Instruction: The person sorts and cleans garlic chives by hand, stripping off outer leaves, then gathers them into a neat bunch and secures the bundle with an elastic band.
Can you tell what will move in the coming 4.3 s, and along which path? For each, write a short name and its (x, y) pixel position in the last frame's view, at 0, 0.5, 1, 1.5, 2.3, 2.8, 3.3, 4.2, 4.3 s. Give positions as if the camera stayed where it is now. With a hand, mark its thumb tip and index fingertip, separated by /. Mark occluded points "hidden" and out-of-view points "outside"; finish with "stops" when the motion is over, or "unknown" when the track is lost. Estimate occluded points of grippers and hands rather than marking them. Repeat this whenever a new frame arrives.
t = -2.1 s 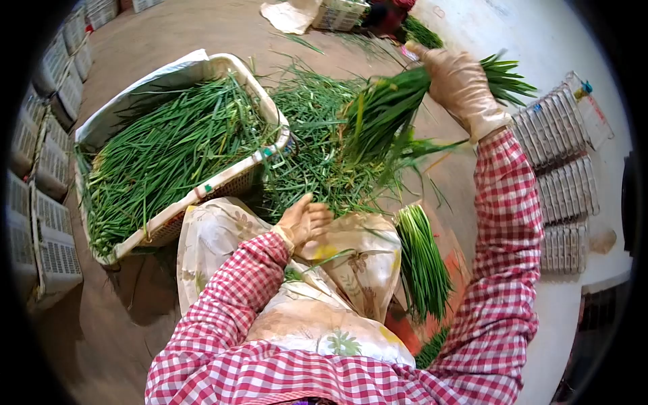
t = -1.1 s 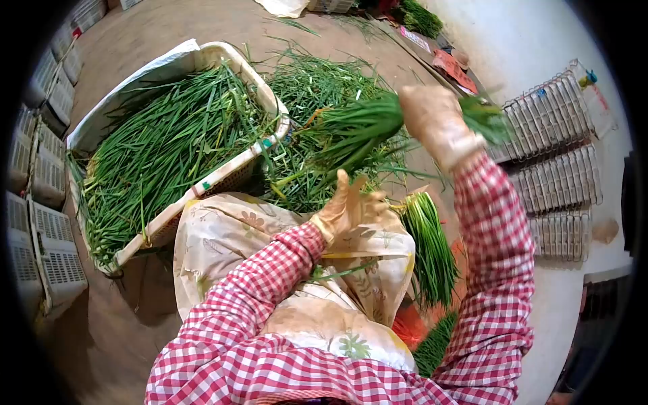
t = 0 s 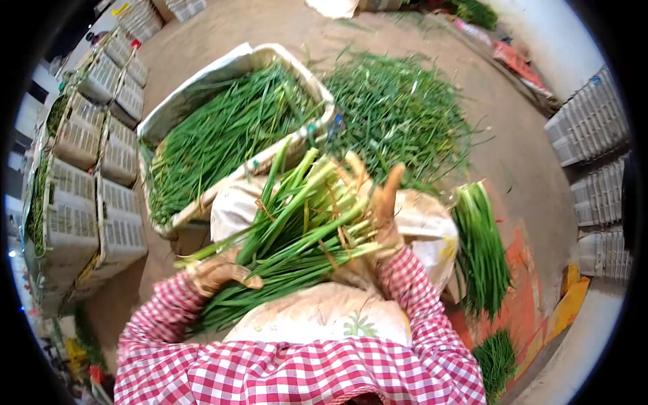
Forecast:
bunch of green garlic chives: (286, 243) (281, 244) (272, 236) (279, 237) (288, 236) (285, 241) (293, 234) stops
left hand: (258, 283)/(271, 247) (259, 285)/(265, 263) (241, 263)/(253, 254) (244, 262)/(255, 251) (262, 266)/(270, 256) (264, 280)/(265, 265) (263, 271)/(263, 257) (261, 265)/(274, 252) (251, 264)/(270, 250)
right hand: (397, 163)/(342, 153) (453, 109)/(443, 108) (307, 236)/(313, 228) (499, 144)/(491, 140) (428, 140)/(427, 154) (299, 205)/(300, 173) (388, 120)/(387, 92) (326, 193)/(323, 192) (348, 156)/(349, 161)

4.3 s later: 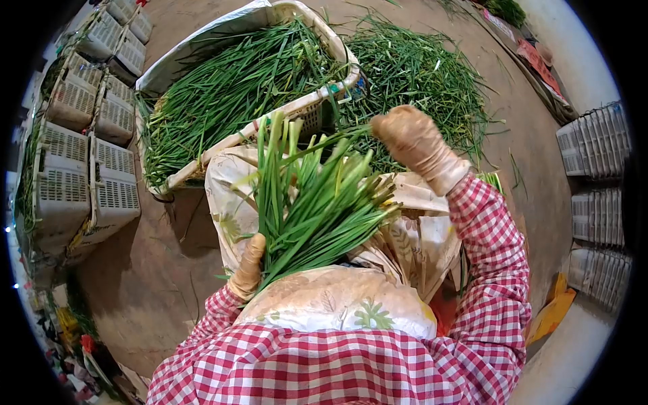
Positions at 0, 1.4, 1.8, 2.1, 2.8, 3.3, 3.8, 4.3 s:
bunch of green garlic chives: (306, 208) hidden hidden (296, 208) (289, 203) (287, 198) (299, 195) (301, 192)
right hand: (381, 124)/(382, 130) (404, 182)/(389, 162) (383, 152)/(374, 149) (416, 118)/(413, 133) (356, 175)/(357, 176) (394, 181)/(383, 185) (365, 160)/(348, 148) (438, 105)/(418, 105)

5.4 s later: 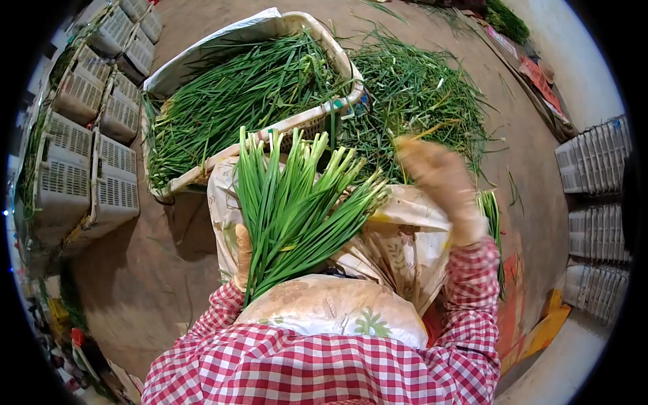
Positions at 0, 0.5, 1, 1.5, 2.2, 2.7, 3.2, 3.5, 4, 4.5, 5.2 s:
bunch of green garlic chives: (294, 215) (293, 218) (291, 216) (299, 214) (349, 205) (329, 217) (313, 216) (303, 211) (292, 211) (288, 215) (289, 219)
left hand: (242, 224)/(277, 212) (240, 221)/(284, 214) (246, 228)/(281, 215) (243, 239)/(232, 220) (319, 263)/(322, 203) (248, 205)/(282, 199) (239, 225)/(273, 215) (232, 225)/(251, 207) (239, 227)/(236, 206) (223, 247)/(255, 218) (260, 258)/(265, 221)
right hand: (404, 153)/(403, 140) (357, 223)/(355, 220) (332, 194)/(329, 202) (496, 132)/(463, 125) (377, 176)/(339, 167) (371, 166)/(331, 163) (386, 188)/(382, 176) (467, 123)/(456, 127) (362, 211)/(369, 187) (379, 186)/(377, 179) (354, 190)/(362, 179)

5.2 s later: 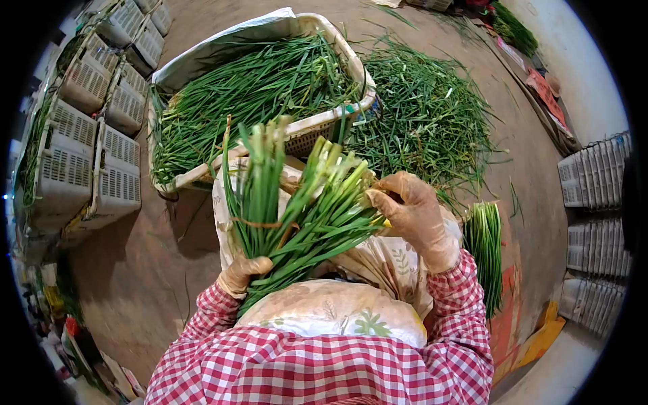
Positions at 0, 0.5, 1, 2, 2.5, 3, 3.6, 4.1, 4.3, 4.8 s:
left hand: (268, 261)/(274, 224) (246, 247)/(261, 233) (243, 247)/(264, 235) (260, 252)/(263, 227) (274, 249)/(284, 232) (272, 232)/(288, 222) (280, 241)/(289, 226) (248, 221)/(285, 203) (245, 224)/(283, 202) (240, 234)/(287, 210)
right hand: (367, 198)/(374, 187) (523, 123)/(520, 126) (376, 181)/(377, 163) (422, 145)/(427, 133) (339, 177)/(345, 164) (458, 136)/(429, 142) (339, 175)/(339, 174) (307, 247)/(302, 250) (501, 113)/(468, 105) (359, 173)/(362, 168)

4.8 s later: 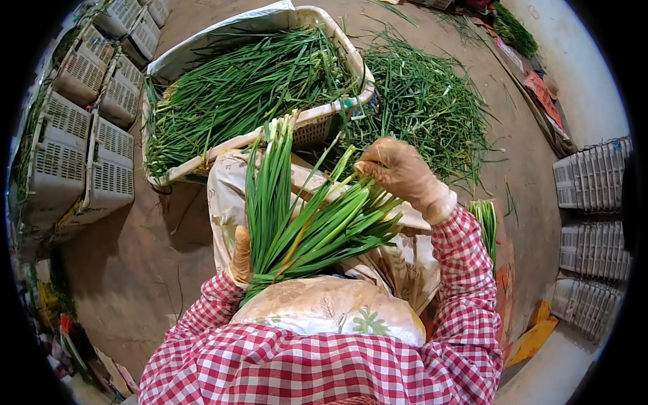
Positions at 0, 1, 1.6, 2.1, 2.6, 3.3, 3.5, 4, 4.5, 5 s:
bunch of green garlic chives: (302, 218) (306, 220) (303, 220) (297, 221) (300, 219) (290, 213) (288, 213) (286, 212) (285, 208) (281, 209)
left hand: (236, 228)/(283, 204) (255, 250)/(297, 211) (227, 229)/(273, 203) (211, 228)/(257, 198) (207, 237)/(251, 205) (208, 238)/(250, 208) (209, 230)/(253, 202) (212, 222)/(256, 197) (196, 238)/(248, 197) (201, 222)/(246, 198)
right hand: (358, 168)/(361, 163) (348, 192)/(355, 190) (448, 143)/(446, 131) (358, 219)/(368, 207) (408, 178)/(397, 183) (434, 135)/(431, 128) (360, 197)/(361, 174) (386, 172)/(384, 180) (423, 150)/(422, 141) (358, 216)/(362, 214)

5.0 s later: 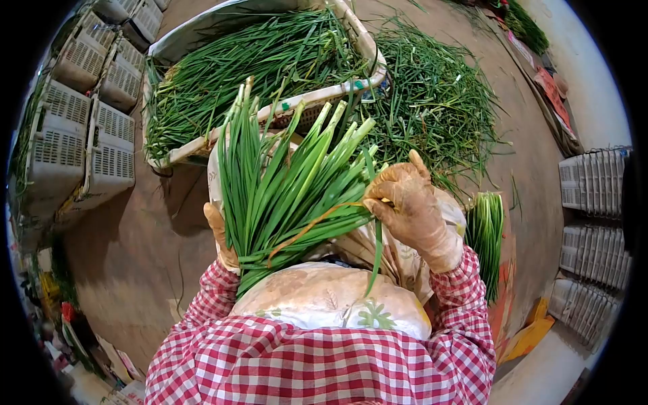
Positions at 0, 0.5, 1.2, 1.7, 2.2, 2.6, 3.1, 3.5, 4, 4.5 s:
bunch of green garlic chives: (287, 192) (289, 195) (317, 196) (328, 205) (339, 213) (338, 213) (327, 207) (327, 207) (329, 208) (328, 213)
left hand: (202, 206)/(250, 180) (203, 212)/(251, 187) (288, 261)/(304, 215) (309, 252)/(312, 211) (316, 257)/(324, 220) (320, 255)/(325, 219) (291, 220)/(299, 208) (286, 220)/(293, 205) (291, 223)/(292, 214) (296, 231)/(299, 213)
right hand: (369, 203)/(373, 201) (492, 131)/(476, 132) (458, 103)/(446, 101) (410, 121)/(421, 96) (375, 142)/(378, 139) (388, 136)/(401, 104) (504, 106)/(477, 106) (400, 126)/(397, 126) (385, 158)/(379, 149) (369, 170)/(368, 146)

